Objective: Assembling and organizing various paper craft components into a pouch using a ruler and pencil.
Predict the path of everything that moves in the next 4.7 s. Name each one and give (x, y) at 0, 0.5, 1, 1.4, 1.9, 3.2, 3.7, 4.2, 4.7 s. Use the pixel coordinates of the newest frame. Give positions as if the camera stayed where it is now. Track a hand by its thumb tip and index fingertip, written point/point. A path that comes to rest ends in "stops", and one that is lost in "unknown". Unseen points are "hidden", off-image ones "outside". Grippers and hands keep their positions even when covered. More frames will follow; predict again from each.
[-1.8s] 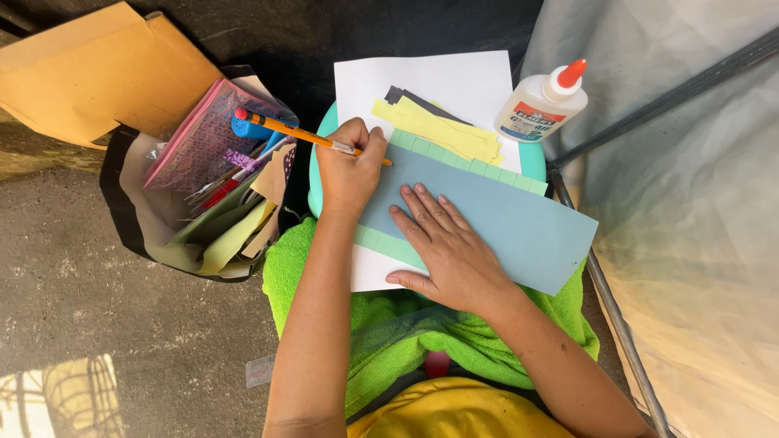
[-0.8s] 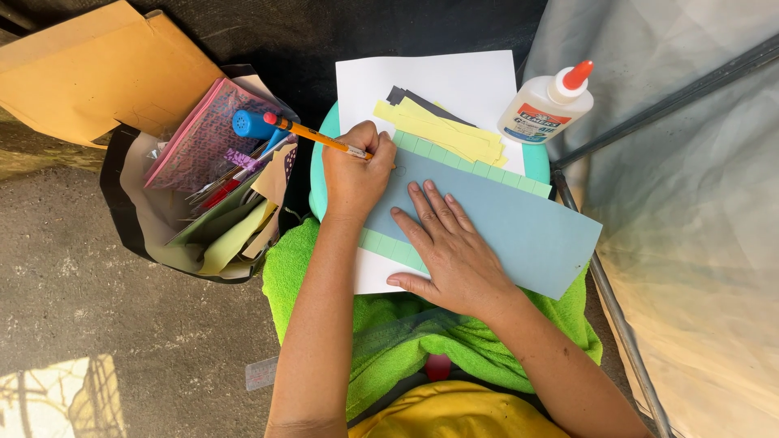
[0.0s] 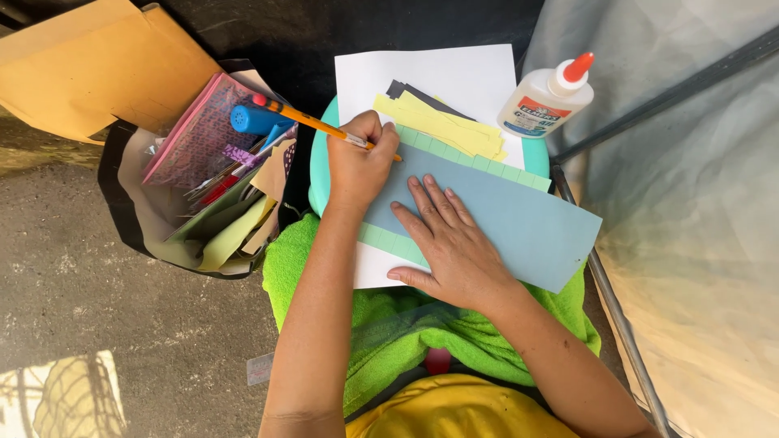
orange pencil with red eraser: (327, 129) (327, 133) (322, 124) (328, 132) (335, 135) (306, 141) (326, 156) (331, 158) (337, 172)
blue paper sheet: (481, 217) (481, 217) (499, 211) (492, 211) stops
left hand: (387, 127)/(379, 157) (386, 126)/(378, 159) (386, 131)/(374, 160) (388, 131)/(380, 162) (389, 132)/(382, 160) (376, 133)/(362, 165) (384, 135)/(376, 170) (388, 135)/(379, 170) (374, 128)/(367, 168)
right hand: (389, 273)/(396, 205) (389, 274)/(396, 206) (409, 281)/(404, 211) (398, 272)/(404, 212) stops

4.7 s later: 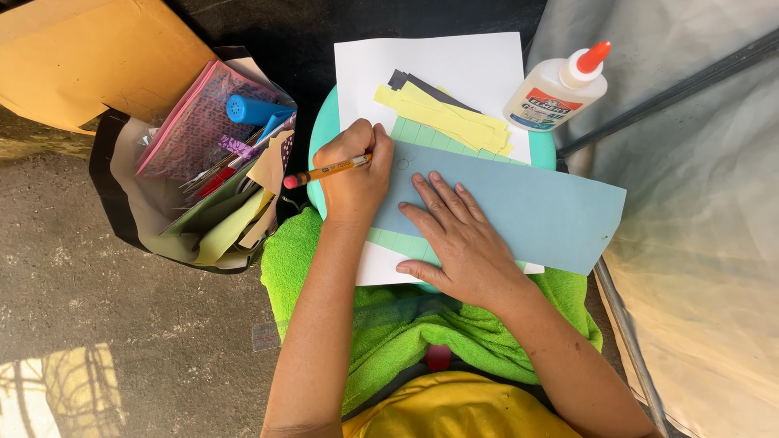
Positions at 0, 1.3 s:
left hand: (374, 122)/(367, 164) (394, 132)/(384, 172)

